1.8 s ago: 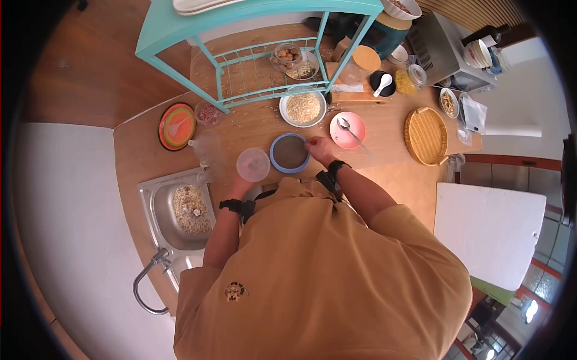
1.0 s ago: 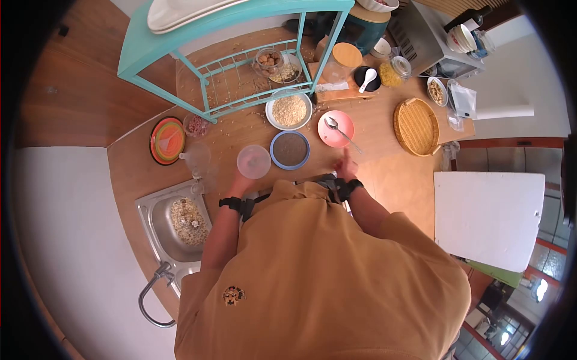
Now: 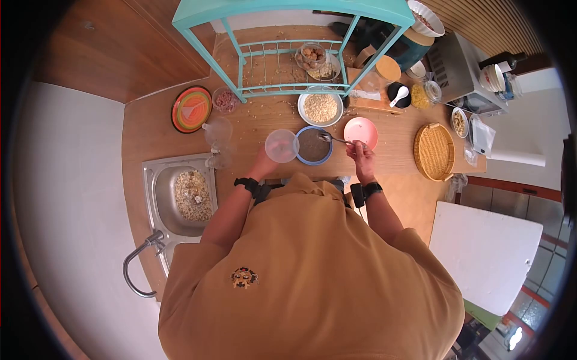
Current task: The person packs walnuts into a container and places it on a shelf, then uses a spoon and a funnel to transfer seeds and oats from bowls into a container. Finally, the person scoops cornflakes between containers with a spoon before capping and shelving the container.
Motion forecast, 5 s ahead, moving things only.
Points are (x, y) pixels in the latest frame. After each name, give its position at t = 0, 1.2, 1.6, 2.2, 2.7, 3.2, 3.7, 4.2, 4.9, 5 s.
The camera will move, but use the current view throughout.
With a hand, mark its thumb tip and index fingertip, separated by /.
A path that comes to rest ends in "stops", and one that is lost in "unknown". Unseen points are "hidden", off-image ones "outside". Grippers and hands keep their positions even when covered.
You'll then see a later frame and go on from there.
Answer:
long metal spoon: (338, 139) (346, 138) (329, 136) (307, 140) (338, 134) (335, 148) (336, 146) (342, 141) (317, 141) (313, 141)
right hand: (359, 143)/(352, 142) (375, 139)/(367, 139) (365, 130)/(355, 132) (337, 140)/(329, 140) (371, 132)/(361, 132) (352, 147)/(346, 147) (361, 145)/(354, 146) (373, 141)/(364, 140) (351, 137)/(340, 137) (344, 140)/(335, 140)

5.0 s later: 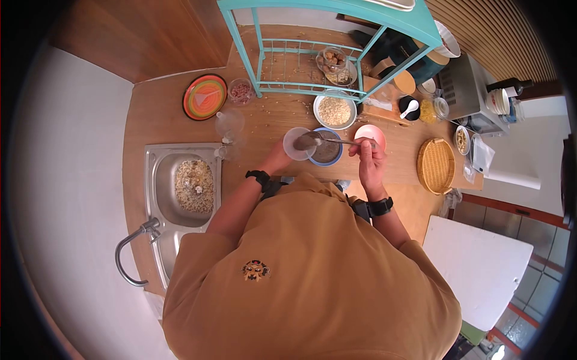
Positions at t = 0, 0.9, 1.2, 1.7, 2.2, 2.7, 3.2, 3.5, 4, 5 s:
long metal spoon: (335, 140) (352, 148) (348, 147) (345, 150) (353, 145) (344, 139) (333, 140) (354, 135) (352, 148) (349, 150)
right hand: (366, 143)/(356, 142) (374, 151)/(366, 150) (369, 153)/(362, 150) (367, 153)/(361, 152) (383, 151)/(374, 149) (381, 138)/(370, 139) (358, 148)/(350, 148) (388, 139)/(378, 138) (373, 154)/(366, 152) (377, 156)/(369, 155)

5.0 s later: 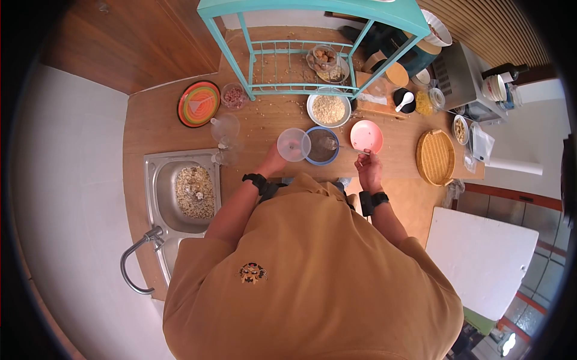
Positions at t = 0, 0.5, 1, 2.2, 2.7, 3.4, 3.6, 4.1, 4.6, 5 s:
long metal spoon: (345, 148) (351, 138) (326, 144) (338, 146) (351, 136) (332, 138) (351, 133) (343, 147) (338, 149) (350, 141)
right hand: (374, 152)/(366, 151) (387, 140)/(376, 139) (350, 155)/(344, 155) (363, 148)/(355, 148) (386, 141)/(376, 139) (364, 148)/(353, 147) (385, 141)/(374, 137) (364, 153)/(356, 151) (361, 153)/(353, 152) (381, 146)/(372, 144)

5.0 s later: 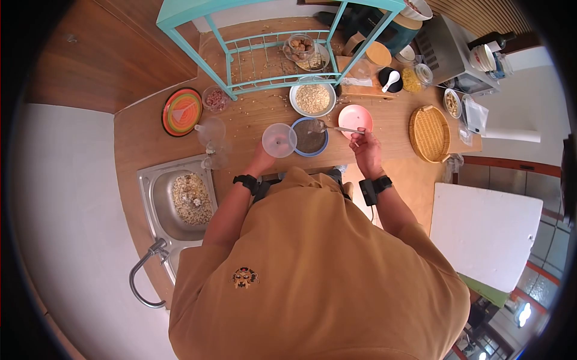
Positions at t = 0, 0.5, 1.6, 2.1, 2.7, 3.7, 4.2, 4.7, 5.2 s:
long metal spoon: (337, 129) (316, 133) (324, 135) (337, 133) (321, 132) (333, 143) (337, 134) (317, 134) (342, 123)
right hand: (369, 130)/(360, 129) (345, 131)/(334, 131) (344, 134)/(337, 134) (361, 130)/(353, 131) (342, 130)/(333, 132) (353, 143)/(345, 144) (366, 135)/(358, 135) (342, 134)/(332, 135) (367, 127)/(356, 127)

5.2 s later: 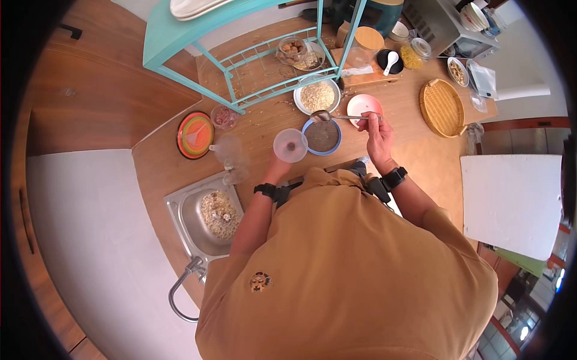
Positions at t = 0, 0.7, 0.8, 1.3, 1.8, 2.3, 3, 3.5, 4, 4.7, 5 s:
long metal spoon: (345, 117) (345, 129) (340, 131) (337, 133) (345, 124) (322, 130) (347, 122) (338, 139) (342, 131) (328, 127) (312, 135)
right hand: (370, 116)/(360, 118) (365, 126)/(358, 127) (361, 127)/(355, 129) (358, 127)/(352, 129) (375, 117)/(366, 120) (353, 119)/(342, 122) (372, 118)/(363, 120) (358, 137)/(352, 137) (368, 128)/(362, 128) (363, 115)/(351, 118) (341, 129)/(334, 132)

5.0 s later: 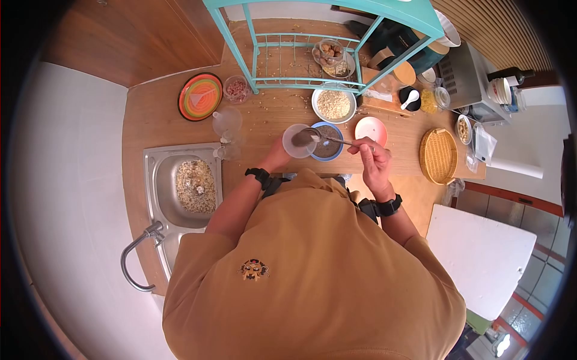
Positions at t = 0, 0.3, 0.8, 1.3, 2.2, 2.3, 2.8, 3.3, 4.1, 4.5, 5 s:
long metal spoon: (334, 139) (342, 132) (351, 142) (340, 145) (356, 139) (353, 137) (335, 143) (358, 141) (341, 150) (350, 146) (357, 141)
right hand: (365, 144)/(355, 144) (370, 147)/(361, 146) (369, 147)/(362, 145) (360, 147)/(353, 147) (388, 142)/(378, 140) (387, 139)/(376, 138) (358, 152)/(352, 151) (379, 142)/(370, 142) (358, 153)/(352, 152) (374, 151)/(368, 151) (385, 147)/(378, 145)

